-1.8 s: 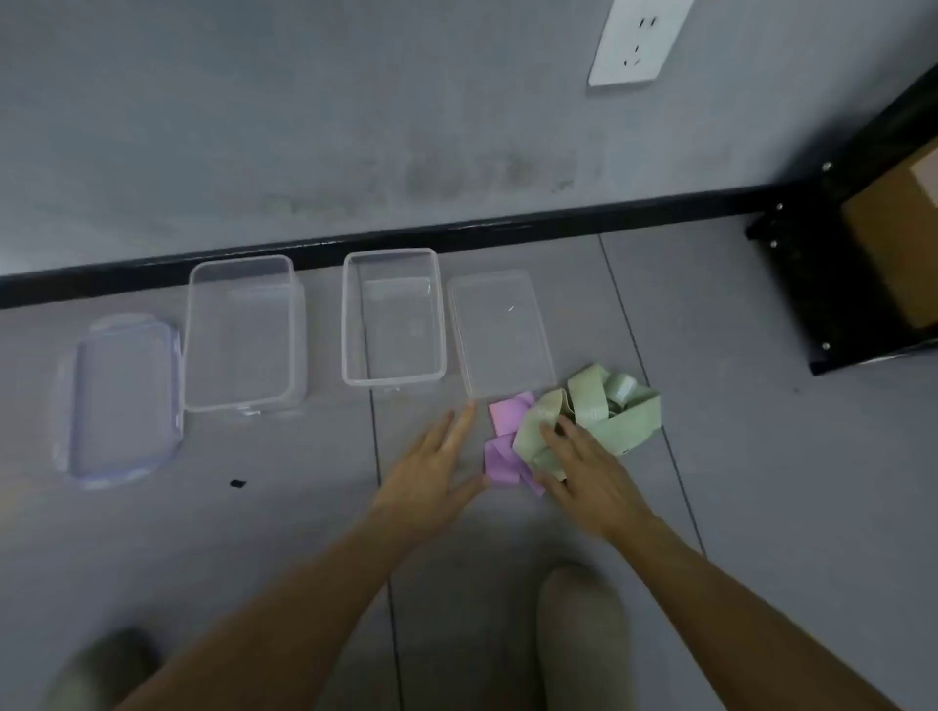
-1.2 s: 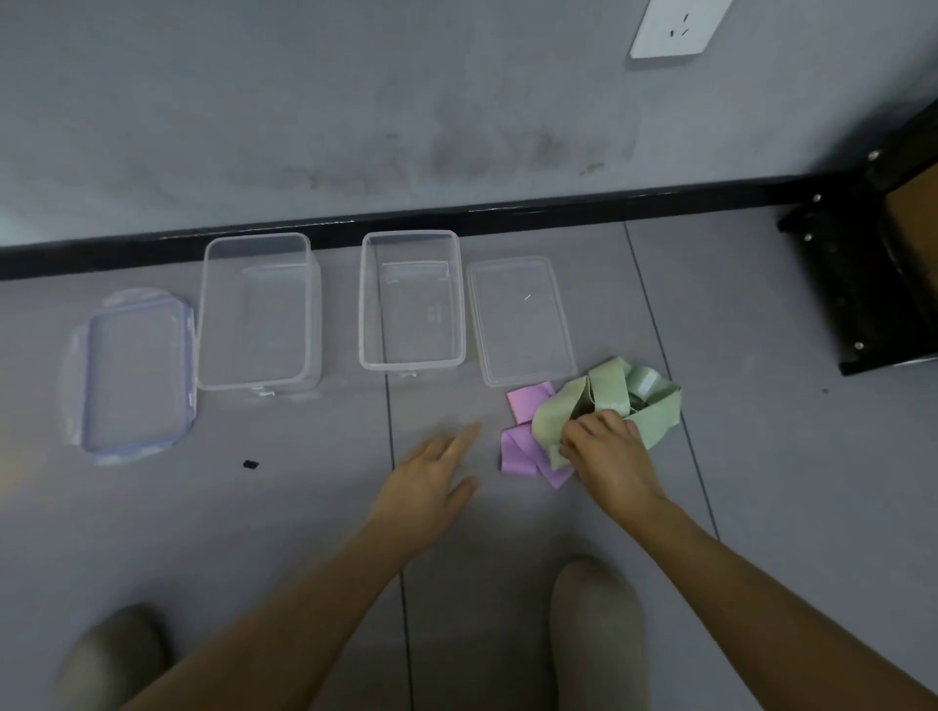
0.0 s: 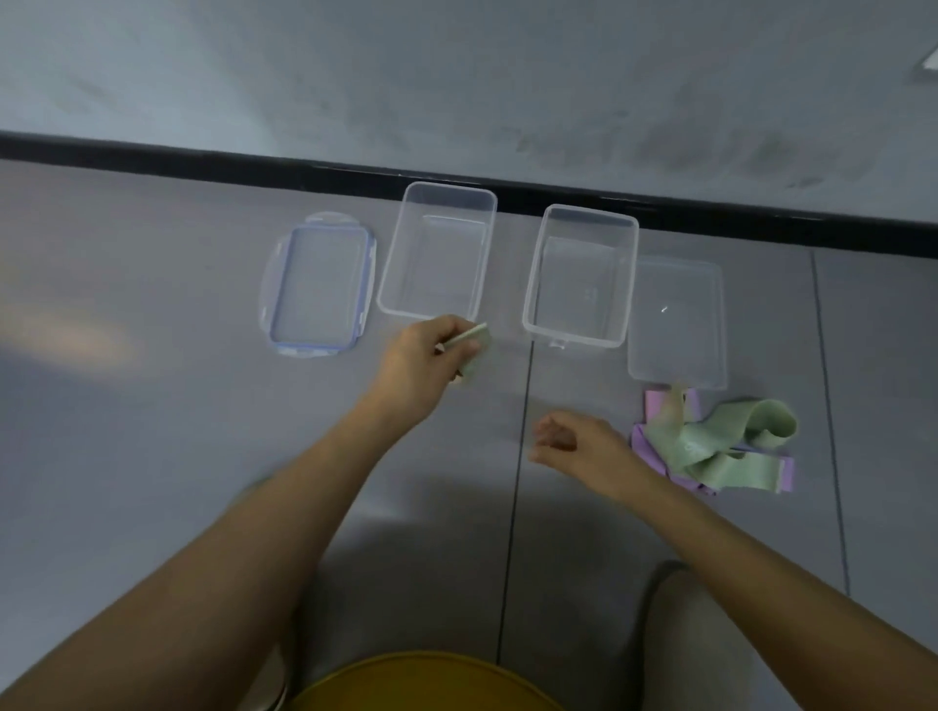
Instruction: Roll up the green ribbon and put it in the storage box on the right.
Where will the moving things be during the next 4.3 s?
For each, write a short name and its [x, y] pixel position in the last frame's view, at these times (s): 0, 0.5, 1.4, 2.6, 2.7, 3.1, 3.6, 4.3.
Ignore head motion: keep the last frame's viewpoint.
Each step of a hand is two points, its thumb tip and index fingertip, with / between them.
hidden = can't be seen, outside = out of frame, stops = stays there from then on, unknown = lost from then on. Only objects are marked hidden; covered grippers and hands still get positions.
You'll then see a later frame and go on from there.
green ribbon: [469, 352] [537, 409] [535, 462] [530, 440] [529, 439] [530, 436] stops
left hand: [475, 341]/[478, 348] [518, 453]/[530, 436] [509, 517]/[526, 490] [498, 540]/[513, 521] [504, 536]/[510, 524] [512, 538]/[505, 527] [518, 512]/[509, 515] [514, 518]/[511, 511]
right hand: [530, 457]/[534, 442] [524, 424]/[521, 442] [558, 391]/[542, 375] [537, 549]/[542, 534] [535, 540]/[540, 530] [531, 529]/[538, 525] [538, 513]/[541, 516] [535, 515]/[539, 512]

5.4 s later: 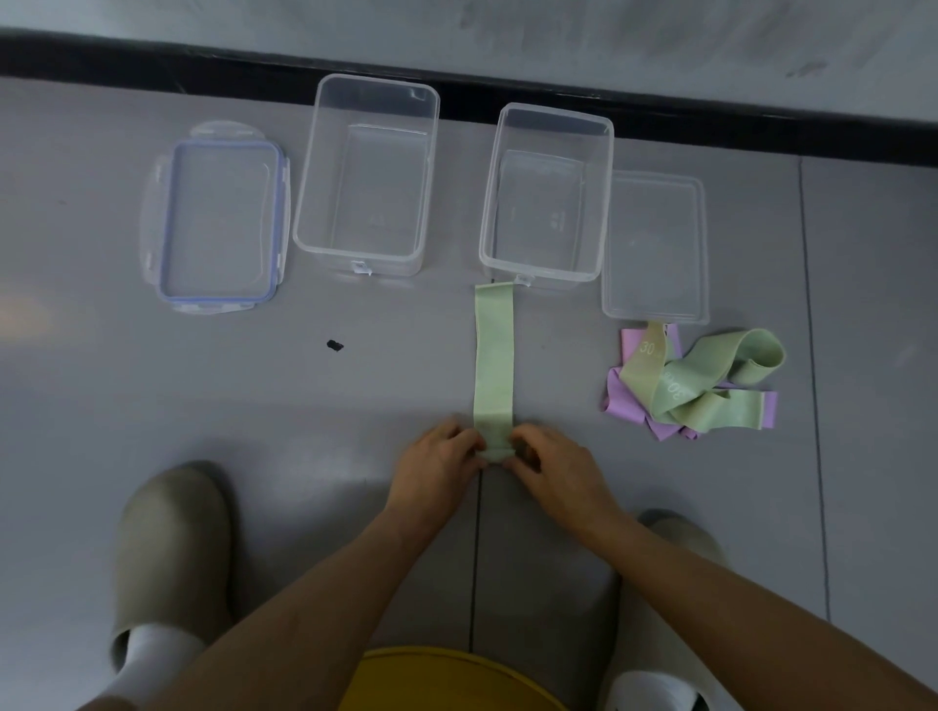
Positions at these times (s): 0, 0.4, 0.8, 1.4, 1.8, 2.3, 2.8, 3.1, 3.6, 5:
green ribbon: [494, 381] [495, 376] [495, 373] [497, 365] [497, 362] [495, 362] [495, 354] [496, 351] [498, 339] [502, 365]
left hand: [486, 457]/[476, 451] [484, 435]/[478, 434] [482, 432]/[479, 419] [475, 418]/[479, 399] [477, 402]/[479, 390] [474, 400]/[476, 390] [485, 394]/[487, 382] [482, 377]/[486, 368] [477, 364]/[478, 349] [489, 382]/[493, 368]
right hand: [506, 456]/[508, 443] [505, 445]/[508, 433] [504, 437]/[508, 426] [504, 408]/[507, 410] [505, 419]/[506, 396] [501, 402]/[499, 394] [503, 387]/[509, 388] [507, 398]/[507, 373] [506, 364]/[509, 356] [506, 390]/[514, 388]

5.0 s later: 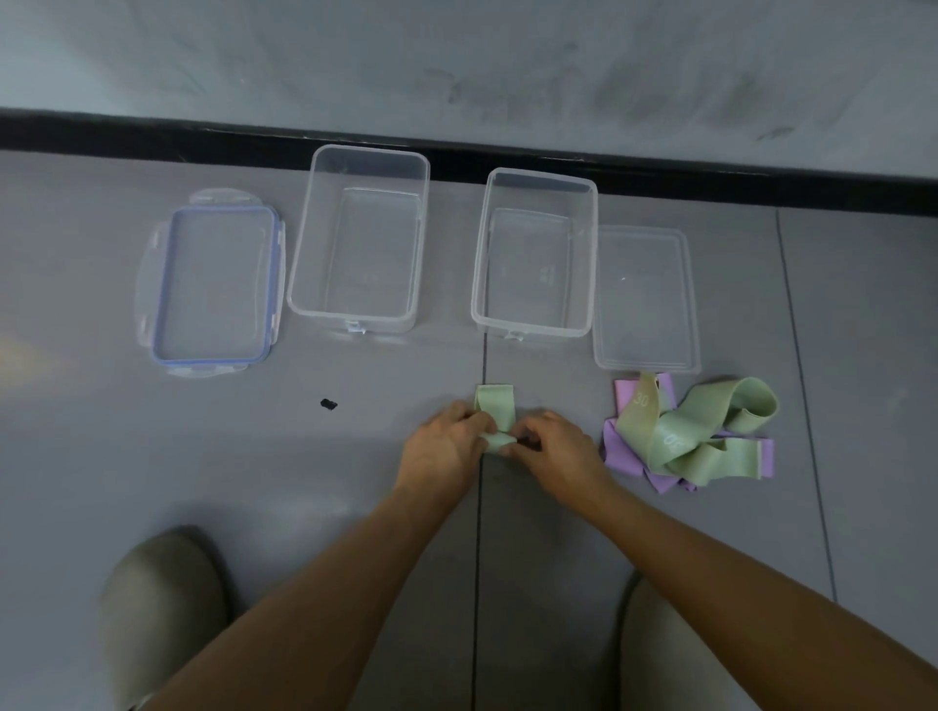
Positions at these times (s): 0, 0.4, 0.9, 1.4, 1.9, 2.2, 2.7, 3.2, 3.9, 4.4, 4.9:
green ribbon: [497, 421] [498, 417] [496, 411] [496, 396] [499, 395] [474, 351] [353, 227] [340, 263] [522, 280] [494, 301] [487, 313]
left hand: [484, 440]/[488, 425] [486, 439]/[488, 421] [487, 418]/[480, 405] [481, 409]/[479, 389] [485, 398]/[489, 383] [458, 352]/[468, 333] [332, 223]/[349, 204] [317, 272]/[327, 260] [463, 300]/[482, 265] [463, 316]/[488, 277] [467, 325]/[492, 281]
right hand: [501, 447]/[510, 444] [506, 436]/[514, 433] [507, 436]/[508, 411] [505, 404]/[503, 374] [502, 410]/[504, 388] [478, 367]/[484, 351] [356, 259]/[364, 213] [337, 278]/[343, 250] [516, 295]/[526, 279] [479, 316]/[492, 303] [521, 310]/[486, 300]

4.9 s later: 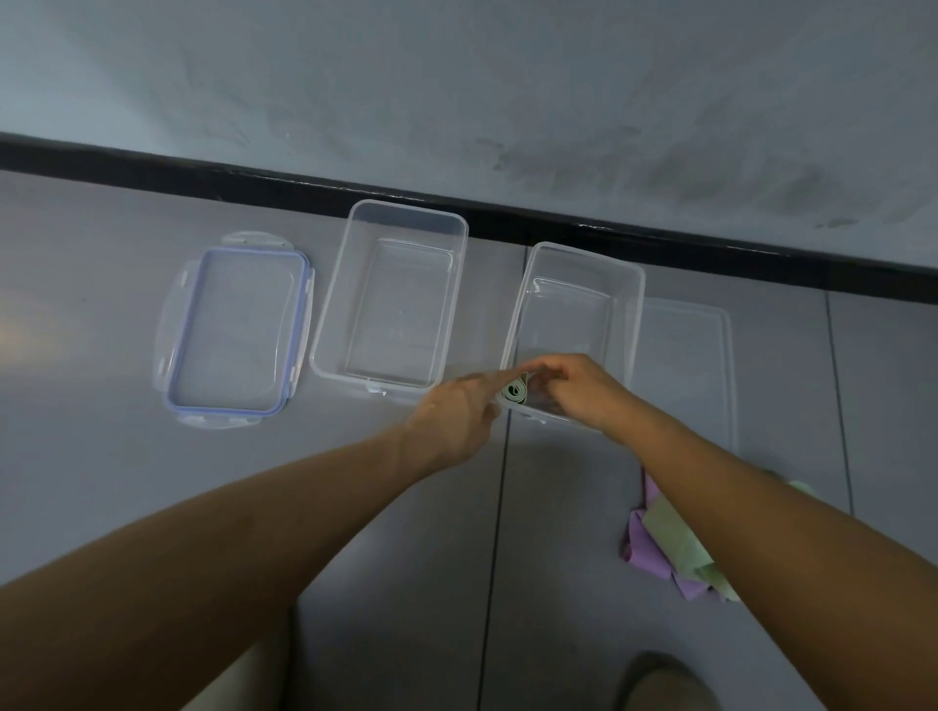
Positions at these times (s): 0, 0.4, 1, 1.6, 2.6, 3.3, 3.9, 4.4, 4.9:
green ribbon: [676, 537] [676, 537] [676, 537] [676, 537] [676, 537] [676, 537] [753, 550] [703, 544] [799, 553]
left hand: [494, 401]/[524, 356] [498, 399]/[523, 355] [495, 401]/[517, 357] [496, 399]/[511, 347] [501, 414]/[521, 364] [505, 426]/[518, 340] [693, 494]/[748, 440] [659, 515]/[695, 471] [721, 519]/[734, 469]
right hand: [553, 388]/[516, 374] [554, 393]/[530, 367] [527, 372]/[531, 372] [501, 395]/[519, 384] [567, 400]/[543, 380] [571, 382]/[544, 354] [788, 515]/[773, 497] [688, 488]/[695, 493] [773, 506]/[763, 507]

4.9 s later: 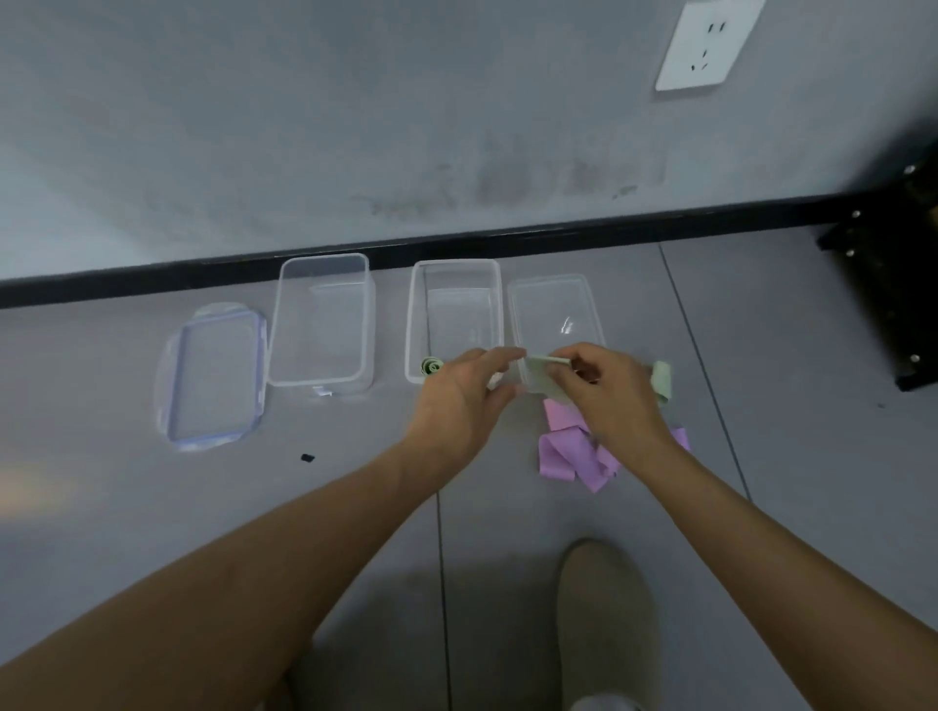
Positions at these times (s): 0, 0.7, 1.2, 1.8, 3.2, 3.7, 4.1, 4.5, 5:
green ribbon: [545, 375] [369, 379] [385, 475] [399, 489] [397, 485] [395, 480] [396, 479] [393, 476] [391, 473]
left hand: [517, 379]/[521, 347] [360, 341]/[370, 342] [404, 533]/[410, 527] [403, 569]/[404, 567] [398, 578]/[387, 569] [391, 554]/[388, 558] [393, 547]/[384, 551] [391, 549]/[387, 547] [390, 534]/[385, 531]
right hand: [551, 364]/[545, 366] [392, 346]/[384, 343] [427, 530]/[423, 525] [414, 581]/[419, 574] [419, 572]/[422, 564] [412, 556]/[413, 548] [410, 550]/[414, 545] [409, 548]/[417, 542] [405, 535]/[405, 526]

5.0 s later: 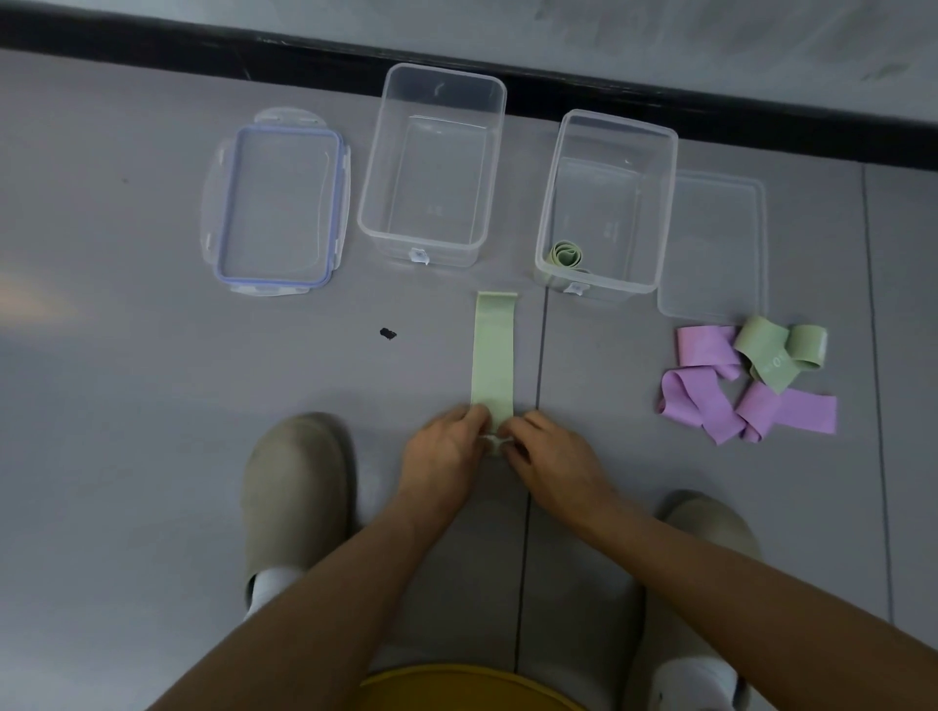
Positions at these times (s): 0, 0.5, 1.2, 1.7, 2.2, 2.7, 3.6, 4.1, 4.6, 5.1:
green ribbon: [492, 374] [494, 372] [489, 372] [488, 364] [488, 364] [488, 357] [487, 349] [487, 343] [483, 342] [485, 361]
left hand: [485, 441]/[480, 437] [486, 447]/[479, 438] [480, 434]/[472, 434] [484, 429]/[476, 419] [475, 418]/[473, 415] [480, 415]/[473, 404] [478, 389]/[474, 380] [472, 368]/[475, 362] [480, 379]/[472, 363] [470, 389]/[473, 369]
right hand: [503, 447]/[501, 437] [500, 450]/[501, 435] [507, 455]/[508, 428] [503, 424]/[503, 413] [503, 428]/[502, 413] [498, 405]/[499, 395] [496, 398]/[499, 381] [496, 374]/[496, 361] [500, 370]/[493, 354] [495, 386]/[492, 373]

